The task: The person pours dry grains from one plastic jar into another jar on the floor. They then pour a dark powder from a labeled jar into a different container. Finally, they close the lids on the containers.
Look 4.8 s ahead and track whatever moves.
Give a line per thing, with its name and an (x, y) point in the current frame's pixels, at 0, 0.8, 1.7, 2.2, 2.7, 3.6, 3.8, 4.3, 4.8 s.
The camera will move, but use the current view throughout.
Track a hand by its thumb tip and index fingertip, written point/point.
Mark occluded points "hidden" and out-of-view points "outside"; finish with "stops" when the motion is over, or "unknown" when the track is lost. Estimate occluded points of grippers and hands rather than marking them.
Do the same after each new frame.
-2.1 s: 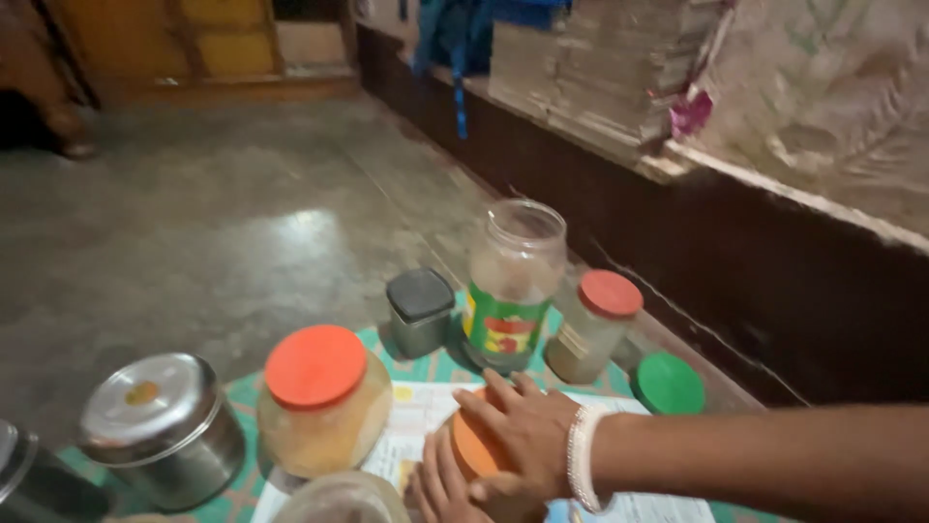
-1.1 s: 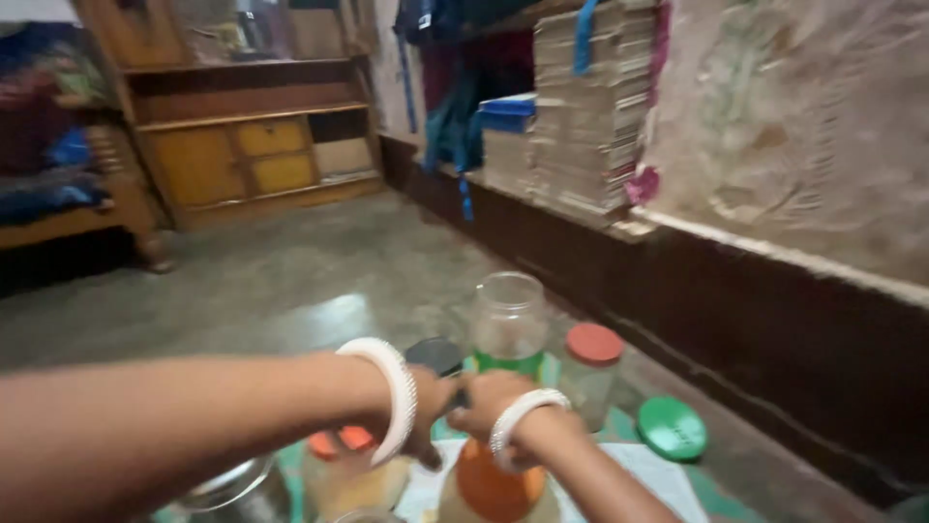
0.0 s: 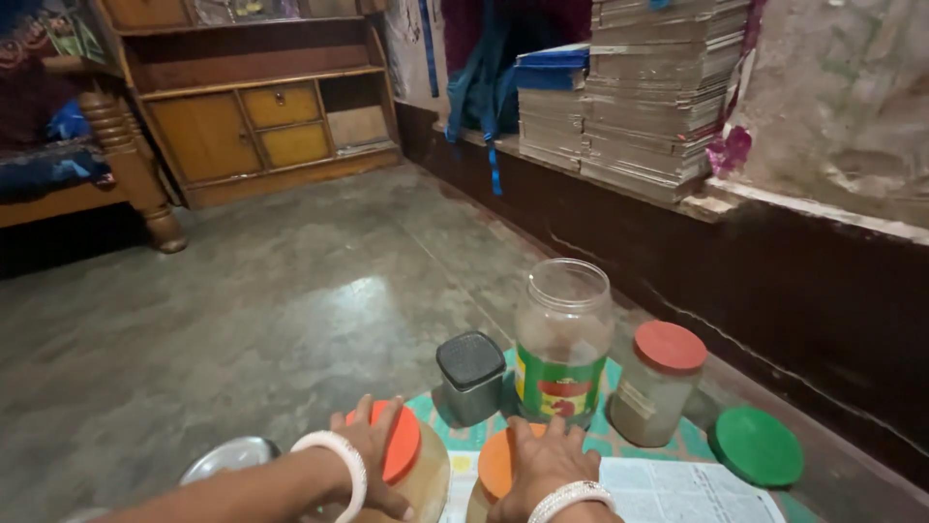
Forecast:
round jar with orange lid: (515, 491) (446, 446) (443, 426) stops
round jar with red lid: (392, 468) (351, 437) (337, 421) stops
round translucent lidless jar: hidden hidden hidden hidden hidden outside (563, 519) (563, 509) outside
left hand: (400, 522)/(395, 392) (369, 442)/(352, 361) outside/(472, 456) (522, 441)/(513, 417) (510, 370)/(521, 349) (493, 441)/(531, 477) (477, 437)/(532, 460) (505, 455)/(501, 446) (498, 466)/(534, 499)
right hand: outside/(513, 418) (420, 463)/(439, 383) (557, 442)/(522, 404) (673, 426)/(652, 404) (605, 284)/(610, 272) (612, 461)/(593, 467) (616, 486)/(584, 495) (621, 435)/(591, 438) (631, 449)/(610, 503)

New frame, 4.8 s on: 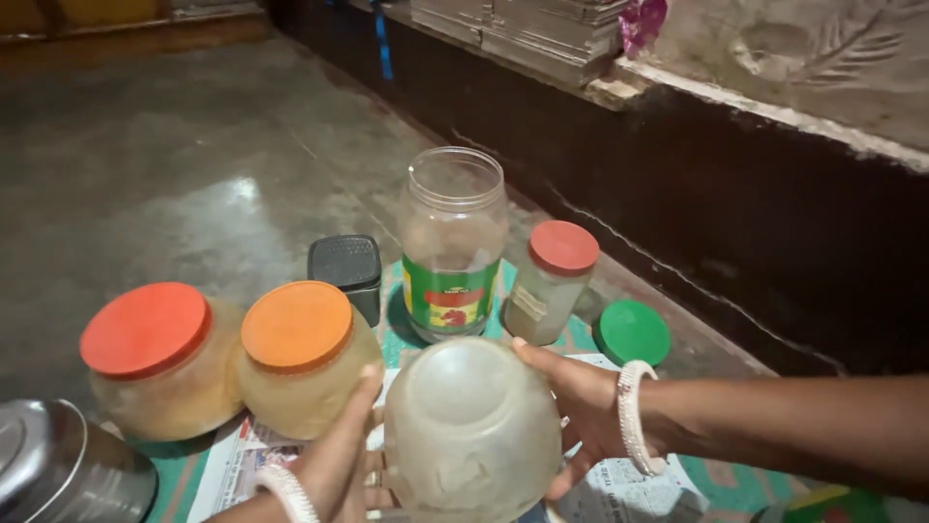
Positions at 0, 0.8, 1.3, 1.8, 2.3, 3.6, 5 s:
round translucent lidless jar: (472, 431) (448, 441) (444, 447) (438, 405) hidden hidden hidden
tall tea jar with green label: (453, 250) (453, 250) (453, 250) (453, 250) (445, 230) (430, 263) (424, 264)
left hand: (378, 375)/(423, 402) (403, 440)/(384, 413) (395, 456)/(397, 441) (400, 398)/(401, 379) (422, 305)/(413, 294) (391, 236)/(374, 228) (367, 230)/(350, 223)
right hand: (522, 344)/(499, 397) (518, 508)/(500, 372) (493, 463)/(485, 415) (480, 423)/(475, 346) (504, 181)/(508, 175) (465, 260)/(477, 247) (461, 248)/(469, 225)

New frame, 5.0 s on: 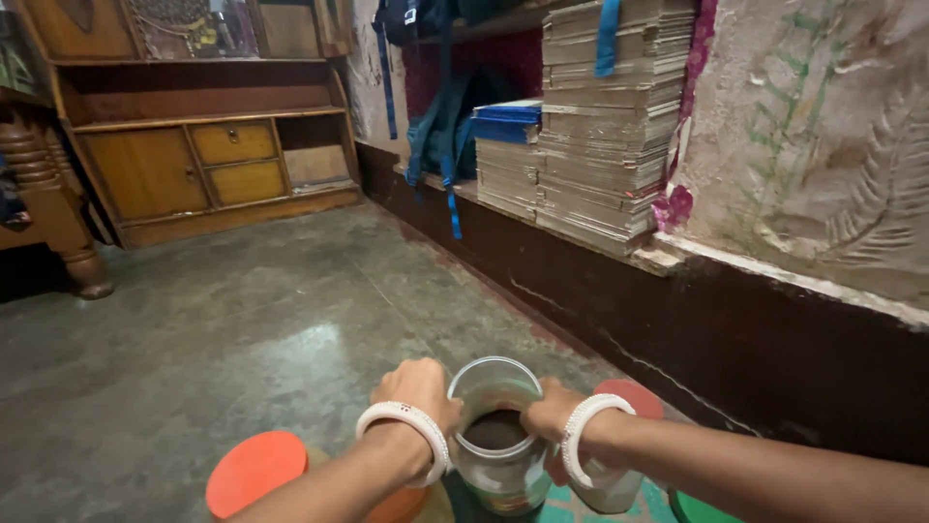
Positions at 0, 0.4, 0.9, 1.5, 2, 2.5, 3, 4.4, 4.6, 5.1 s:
tall tea jar with green label: (499, 440) (497, 443) (498, 439) (502, 440) (502, 439) (503, 439) (505, 439) (517, 434) (532, 445) (536, 408)
left hand: (450, 405)/(435, 398) (438, 410)/(434, 400) (437, 388)/(432, 388) (423, 393)/(420, 415) (440, 399)/(443, 397) (448, 399)/(444, 401) (453, 406)/(443, 393) (439, 379)/(442, 409) (457, 398)/(470, 439) (461, 333)/(529, 365)
right hand: (527, 416)/(532, 391) (519, 415)/(547, 382) (515, 410)/(546, 369) (521, 410)/(551, 376) (519, 410)/(552, 370) (521, 412)/(555, 369) (521, 414)/(552, 370) (555, 477)/(562, 422) (586, 495)/(588, 440) (597, 398)/(547, 330)

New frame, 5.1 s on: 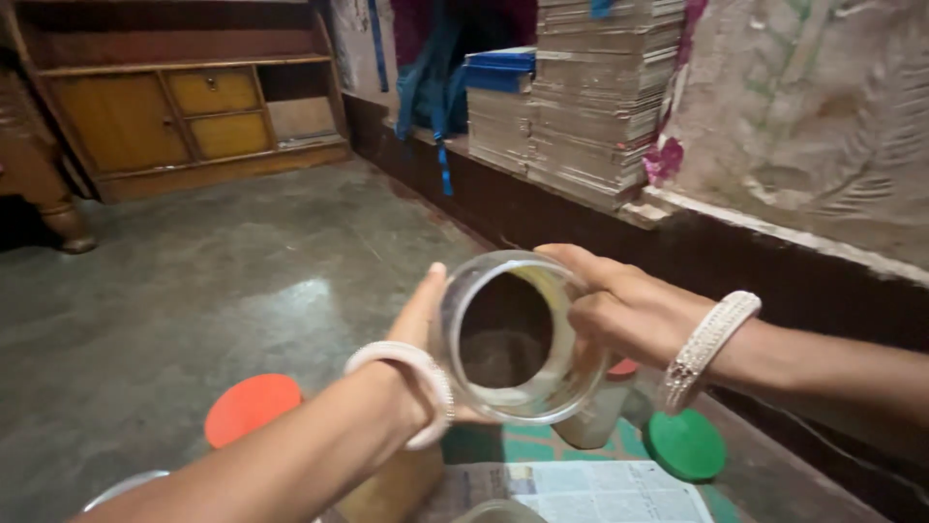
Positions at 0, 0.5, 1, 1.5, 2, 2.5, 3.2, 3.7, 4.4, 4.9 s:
tall tea jar with green label: (518, 337) (472, 320) (471, 356) (491, 391) (484, 403) (485, 403) (486, 391) stops
left hand: (443, 261)/(511, 295) (400, 245)/(454, 251) (399, 286)/(448, 302) (459, 333)/(486, 367) (464, 381)/(450, 365) (467, 401)/(445, 357) (471, 417)/(445, 356) (473, 425)/(445, 355) (474, 437)/(436, 358) (476, 441)/(432, 358)
right hand: (576, 317)/(529, 257) (554, 245)/(506, 265) (496, 266)/(471, 339) (513, 342)/(491, 386) (513, 391)/(507, 362) (519, 407)/(510, 354) (525, 416)/(516, 348) (527, 422)/(520, 345) (528, 434)/(527, 345) (530, 440)/(531, 346)

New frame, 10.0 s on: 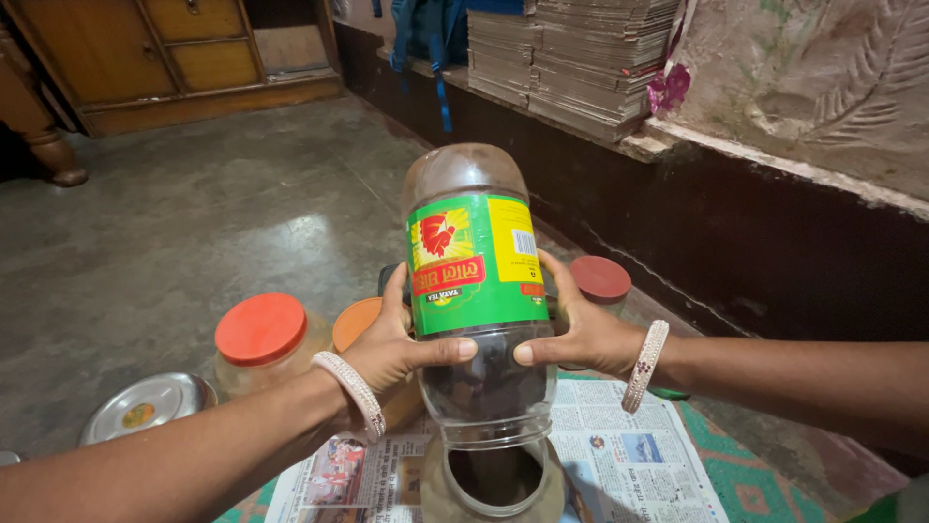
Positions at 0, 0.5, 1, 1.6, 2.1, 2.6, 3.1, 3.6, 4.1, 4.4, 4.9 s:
tall tea jar with green label: (479, 293) (479, 294) (480, 294) (481, 296) (481, 298) (478, 304) (477, 308) (482, 312) (487, 322) (484, 328) (490, 335)
left hand: (466, 346)/(419, 263) (467, 347)/(417, 263) (467, 349)/(412, 263) (469, 356)/(409, 264) (468, 361)/(409, 266) (467, 369)/(407, 266) (465, 378)/(404, 268) (469, 394)/(397, 270) (463, 415)/(405, 271) (452, 421)/(404, 274) (462, 443)/(399, 286)
right hand: (519, 354)/(527, 250) (520, 355)/(530, 250) (520, 358)/(532, 248) (523, 364)/(535, 250) (523, 369)/(536, 251) (523, 377)/(537, 254) (522, 387)/(539, 256) (529, 397)/(546, 261) (545, 405)/(554, 273) (548, 404)/(547, 274) (556, 422)/(548, 280)

